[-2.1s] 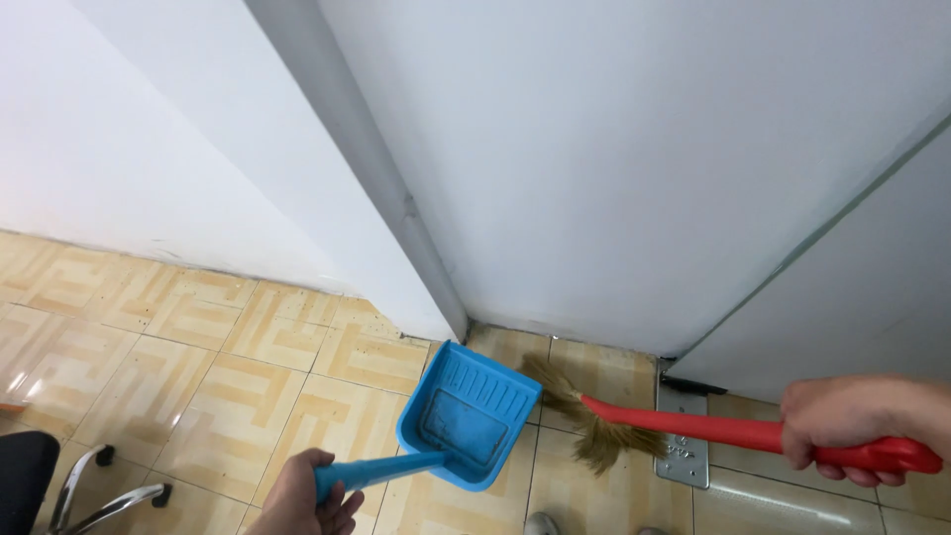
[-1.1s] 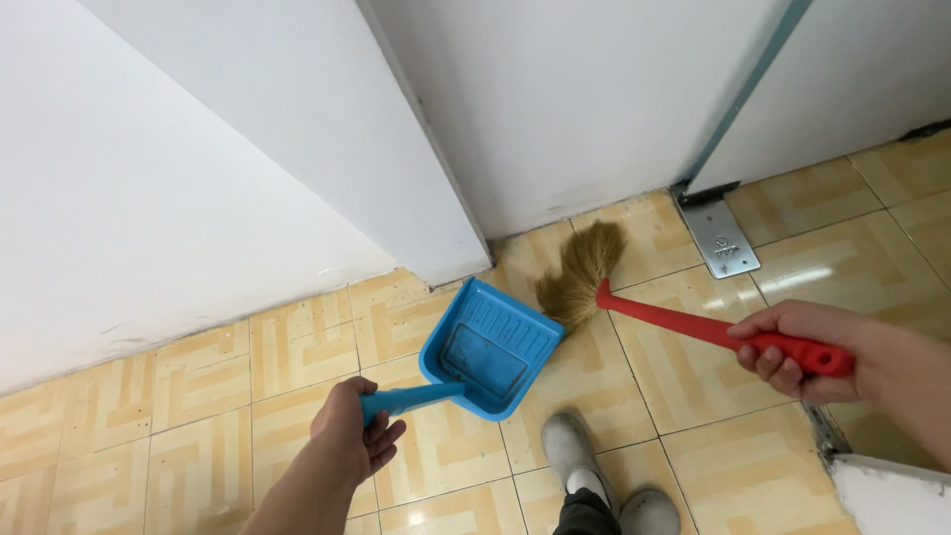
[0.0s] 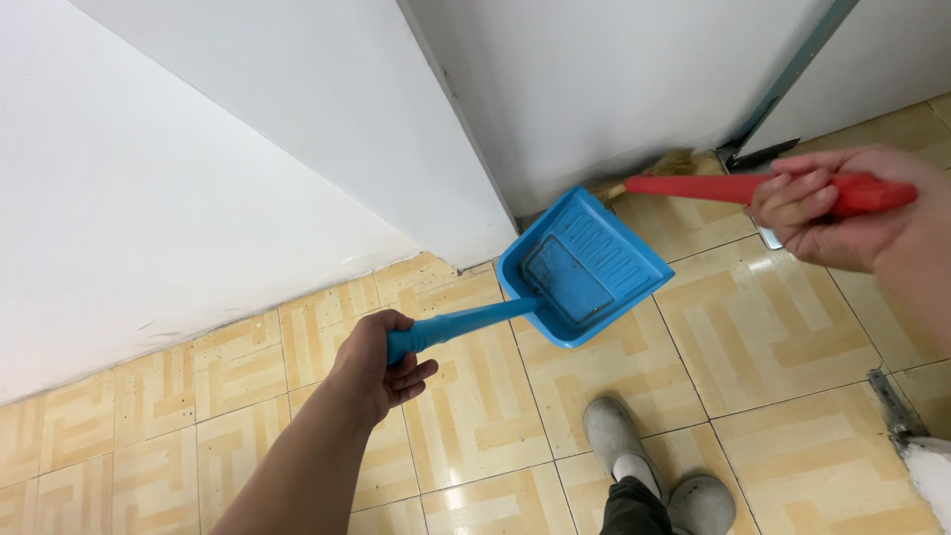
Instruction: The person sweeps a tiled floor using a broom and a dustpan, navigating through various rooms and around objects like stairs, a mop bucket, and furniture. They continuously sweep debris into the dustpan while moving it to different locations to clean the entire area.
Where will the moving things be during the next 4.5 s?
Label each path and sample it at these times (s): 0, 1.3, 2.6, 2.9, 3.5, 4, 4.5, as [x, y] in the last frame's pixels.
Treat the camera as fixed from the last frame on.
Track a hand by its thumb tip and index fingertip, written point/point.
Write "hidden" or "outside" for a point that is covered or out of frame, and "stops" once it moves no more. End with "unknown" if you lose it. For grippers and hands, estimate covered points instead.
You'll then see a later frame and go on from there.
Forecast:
blue long-handled dustpan: [572, 276] [560, 316] [554, 394] [532, 370] [529, 321] [565, 329] [595, 323]
red-handled straw broom: [721, 189] [693, 203] [642, 259] [742, 358] [731, 272] [836, 502] [940, 513]
left hand: [398, 324]/[408, 341] [415, 340]/[422, 359] [399, 418]/[407, 433] [385, 372]/[386, 393] [415, 290]/[408, 308] [468, 268]/[459, 286] [541, 267]/[535, 275]
right hand: [789, 173]/[790, 178] [749, 194]/[735, 216] [681, 254]/[671, 273] [795, 413]/[816, 437] [793, 310]/[795, 327] outside outside

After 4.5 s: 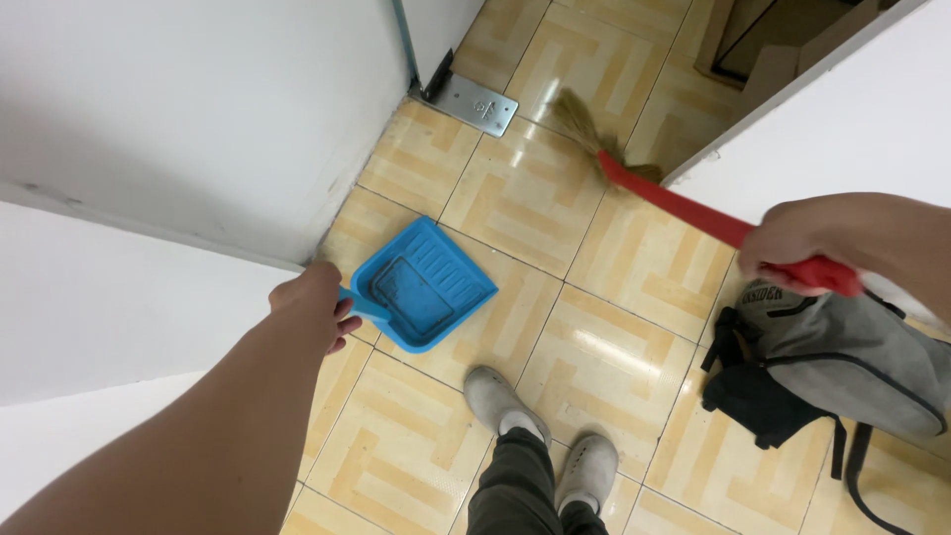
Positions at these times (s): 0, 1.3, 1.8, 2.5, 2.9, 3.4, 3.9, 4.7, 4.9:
blue long-handled dustpan: [416, 288] [414, 288] [392, 264] [377, 250] [395, 255] [402, 254] [403, 297] [340, 456] [316, 484]
red-handled straw broom: [691, 213] [575, 312] [644, 82] [606, 150] [516, 122] [489, 35] [502, 125] [431, 356] [451, 310]
left hand: [329, 283]/[333, 295] [345, 281]/[351, 295] [307, 285]/[317, 299] [307, 283]/[315, 292] [332, 304]/[342, 308] [358, 337]/[370, 340] [354, 367]/[368, 368] [291, 529]/[313, 523] outside
right hand: [764, 277]/[776, 285] [690, 387]/[691, 376] [706, 115]/[726, 114] [769, 159]/[741, 152] [605, 112]/[613, 116] [596, 5]/[601, 11] [604, 47]/[607, 47] [513, 334]/[520, 315] [552, 281]/[559, 262]

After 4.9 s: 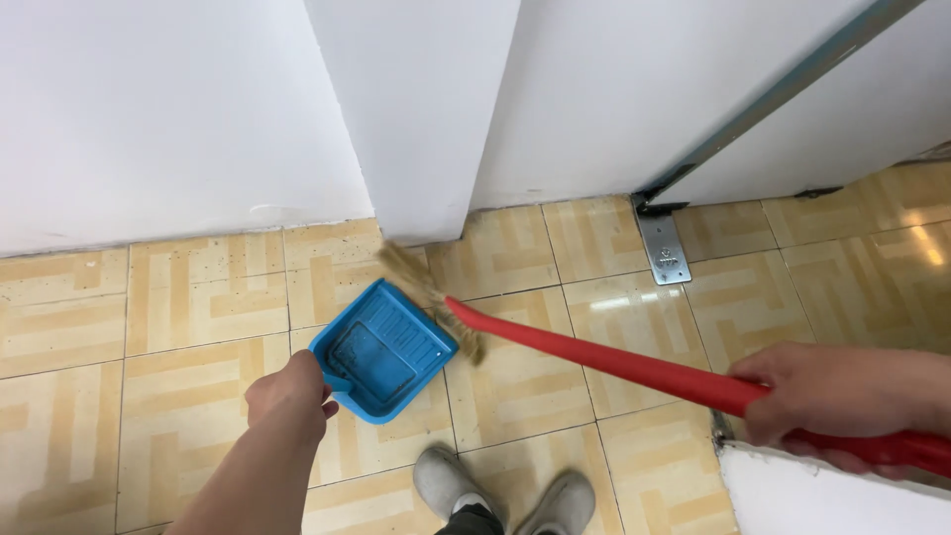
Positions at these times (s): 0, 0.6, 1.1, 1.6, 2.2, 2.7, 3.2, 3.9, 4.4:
blue long-handled dustpan: [377, 355] [317, 384] [243, 403] [121, 386] [62, 373] [84, 397] [277, 422] outside outside
red-handled straw broom: [632, 367] [466, 415] [470, 356] [231, 298] [143, 388] [340, 527] outside outside hidden
left hand: [306, 363]/[316, 376] [236, 374]/[249, 388] [126, 413]/[149, 428] [7, 383]/[30, 402] outside outside [178, 371]/[169, 393] [480, 496]/[466, 513] outside
right hand: [749, 432]/[753, 424] [530, 457]/[548, 455] [517, 395]/[543, 402] [251, 345]/[273, 360] [177, 441]/[186, 481] outside outside outside unknown

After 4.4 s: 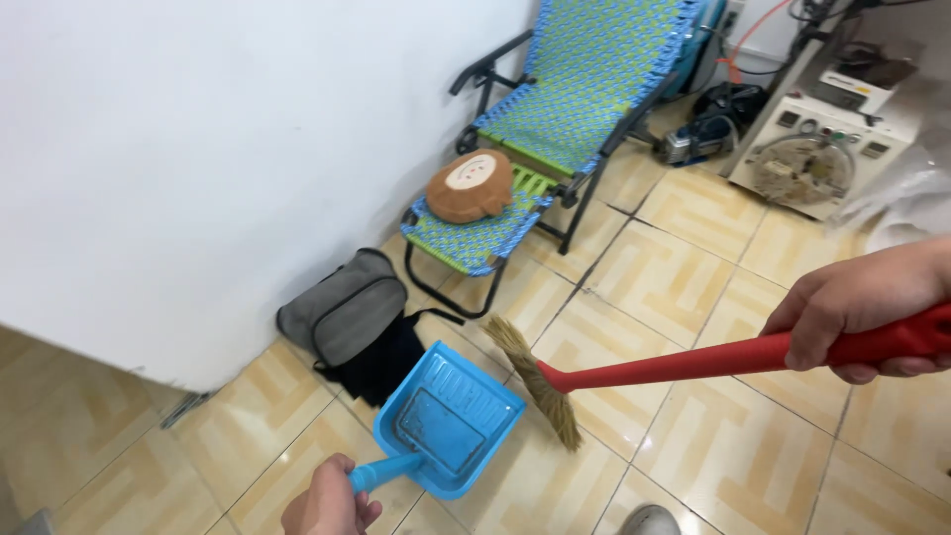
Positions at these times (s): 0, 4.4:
blue long-handled dustpan: [443, 427] [808, 157]
left hand: [341, 465]/[352, 483] [747, 149]/[751, 163]

